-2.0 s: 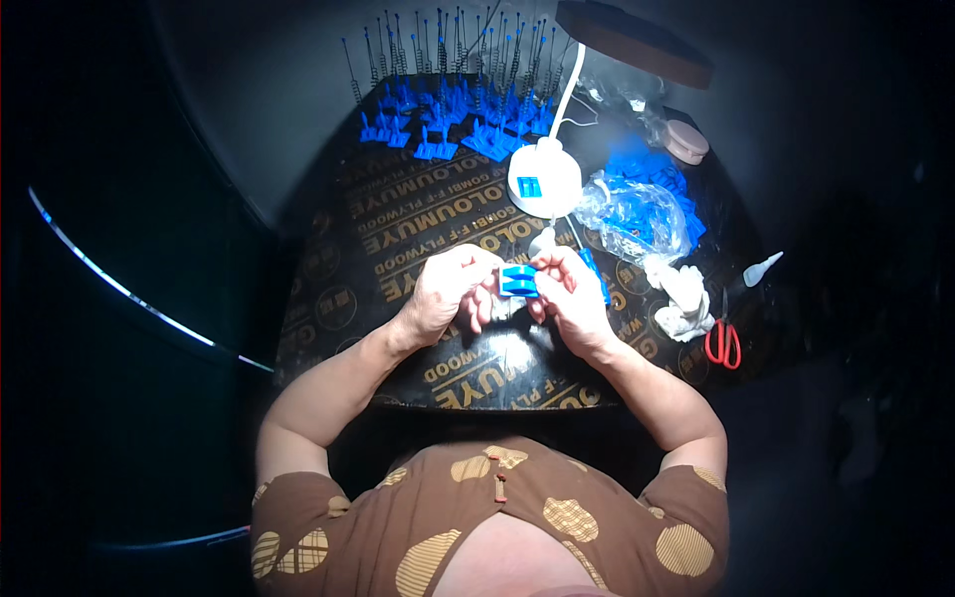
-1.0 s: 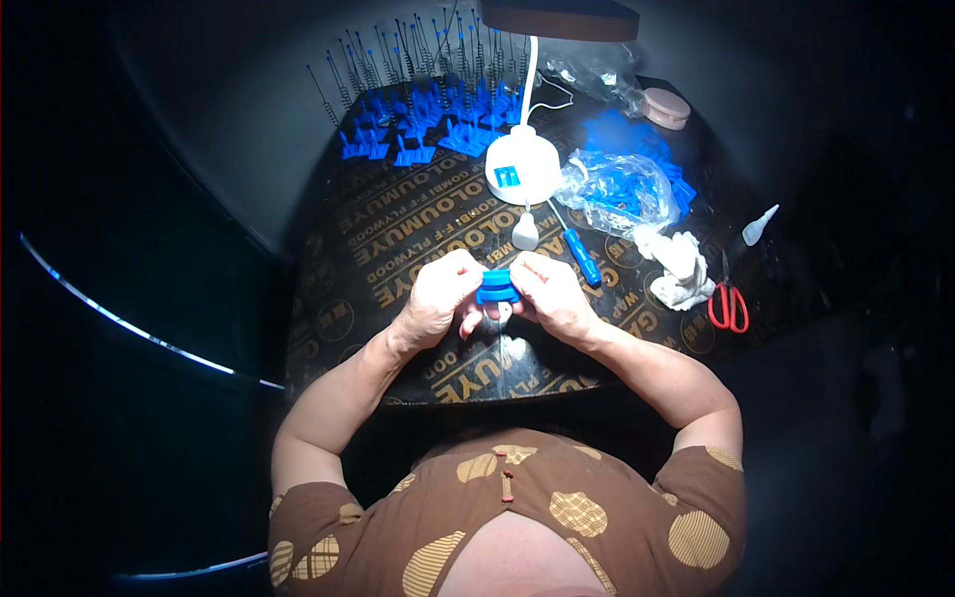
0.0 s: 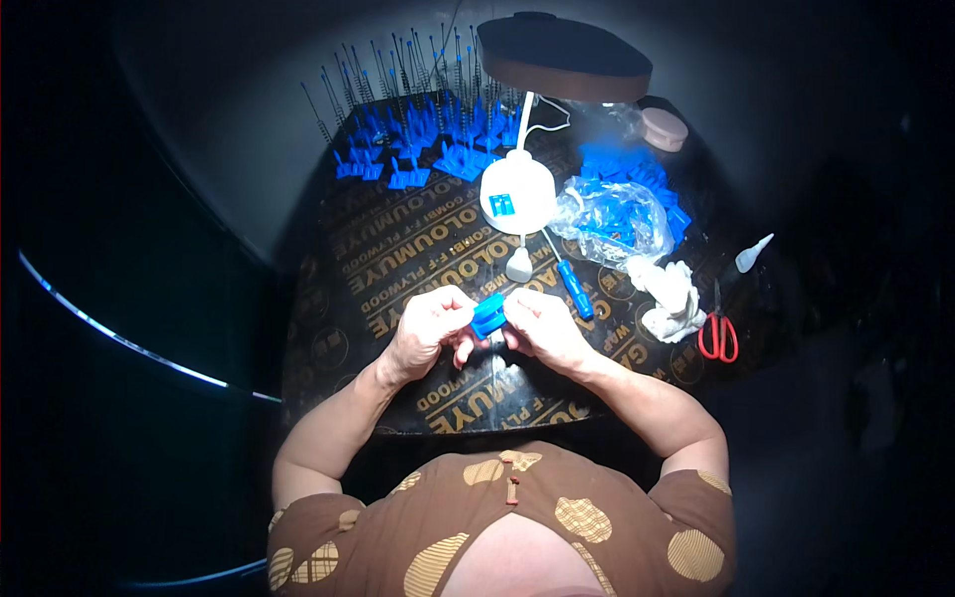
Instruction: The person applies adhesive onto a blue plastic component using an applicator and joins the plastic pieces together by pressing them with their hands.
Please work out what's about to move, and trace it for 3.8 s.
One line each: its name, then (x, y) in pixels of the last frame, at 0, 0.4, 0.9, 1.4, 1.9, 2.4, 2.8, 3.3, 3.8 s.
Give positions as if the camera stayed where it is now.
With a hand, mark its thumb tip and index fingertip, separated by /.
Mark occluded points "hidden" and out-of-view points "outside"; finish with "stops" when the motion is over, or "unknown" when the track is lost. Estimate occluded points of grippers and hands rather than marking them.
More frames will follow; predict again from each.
blue plastic component assembly: (489, 315) (493, 331) (484, 338) (499, 317) (499, 322) (501, 308) (501, 311) stops
left hand: (466, 308)/(475, 316) (474, 329)/(477, 333) (475, 320)/(475, 333) (489, 298)/(491, 315) (480, 308)/(495, 319) (486, 319)/(495, 323) (486, 322)/(492, 325) (488, 331)/(493, 334) (488, 325)/(494, 333)
right hand: (504, 305)/(508, 328) (505, 311)/(506, 332) (496, 317)/(502, 339) (513, 296)/(514, 322) (515, 301)/(514, 322) (524, 287)/(522, 314) (523, 291)/(522, 316) (517, 299)/(509, 315) (520, 296)/(518, 318)

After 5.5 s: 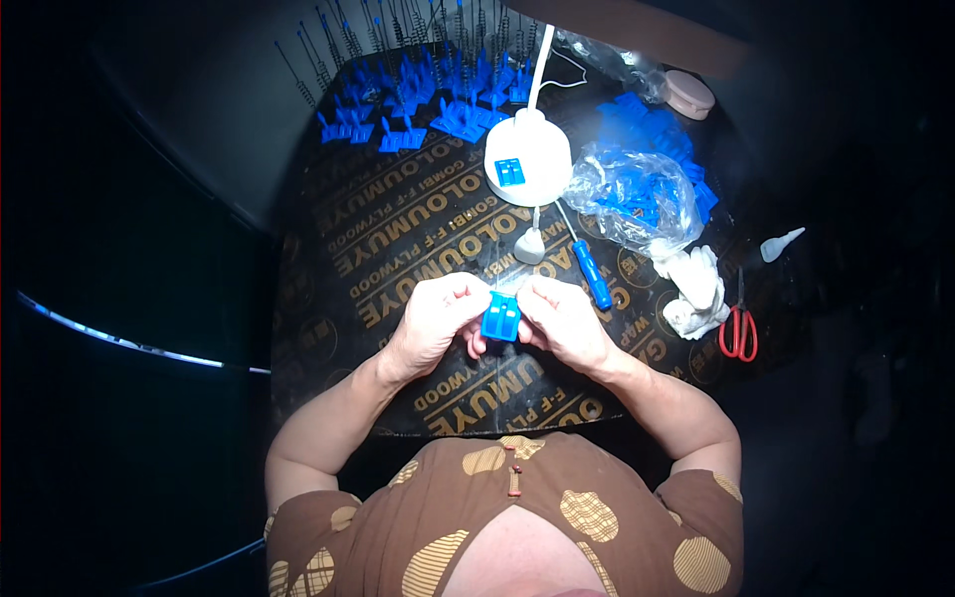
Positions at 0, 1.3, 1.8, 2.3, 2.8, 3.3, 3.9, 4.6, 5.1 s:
blue plastic component assembly: (501, 316) (499, 303) (501, 296) (500, 299) (500, 302) (498, 301) (502, 305) (504, 300) (500, 291)
left hand: (484, 293)/(492, 306) (477, 290)/(494, 295) (477, 288)/(493, 292) (478, 293)/(492, 299) (476, 294)/(492, 300) (484, 298)/(495, 295) (491, 309)/(498, 304) (488, 299)/(501, 292) (482, 289)/(497, 284)
right hand: (521, 292)/(523, 324) (516, 297)/(516, 320) (516, 294)/(516, 320) (517, 296)/(518, 325) (518, 298)/(520, 324) (517, 300)/(520, 325) (508, 313)/(507, 332) (511, 309)/(508, 322) (509, 304)/(512, 316)

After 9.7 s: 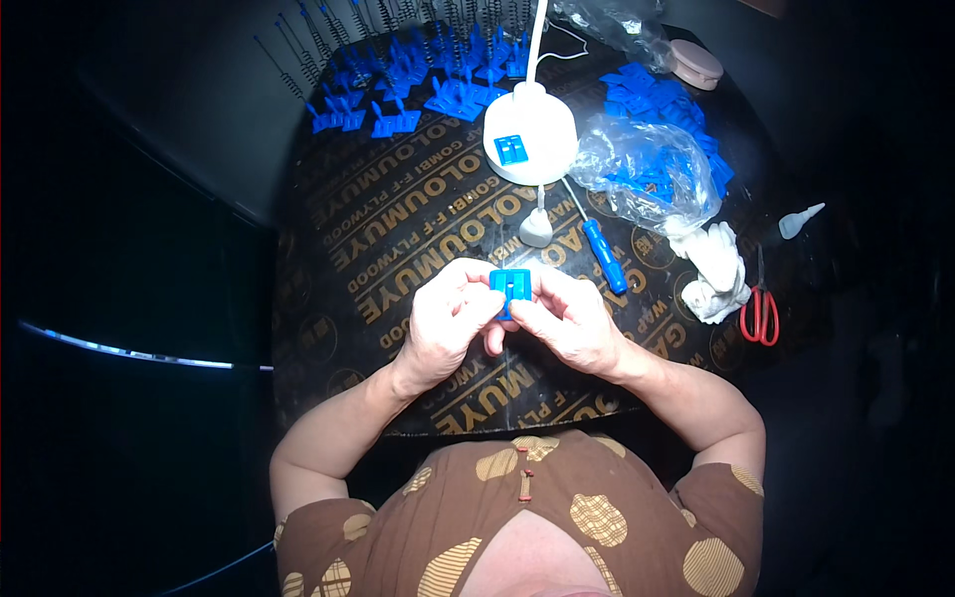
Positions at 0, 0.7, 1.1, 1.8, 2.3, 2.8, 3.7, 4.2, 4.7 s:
left hand: (493, 295)/(501, 280) (480, 282)/(500, 274) (494, 297)/(506, 270) (487, 286)/(502, 270) (504, 308)/(510, 282) (505, 315)/(511, 286) (474, 276)/(507, 277) (476, 281)/(506, 267) (489, 288)/(501, 271)
right hand: (514, 308)/(516, 320) (526, 292)/(523, 311) (534, 284)/(529, 307) (530, 293)/(530, 302) (520, 302)/(521, 290) (520, 309)/(527, 301) (526, 294)/(520, 296) (522, 293)/(518, 306) (515, 303)/(519, 300)

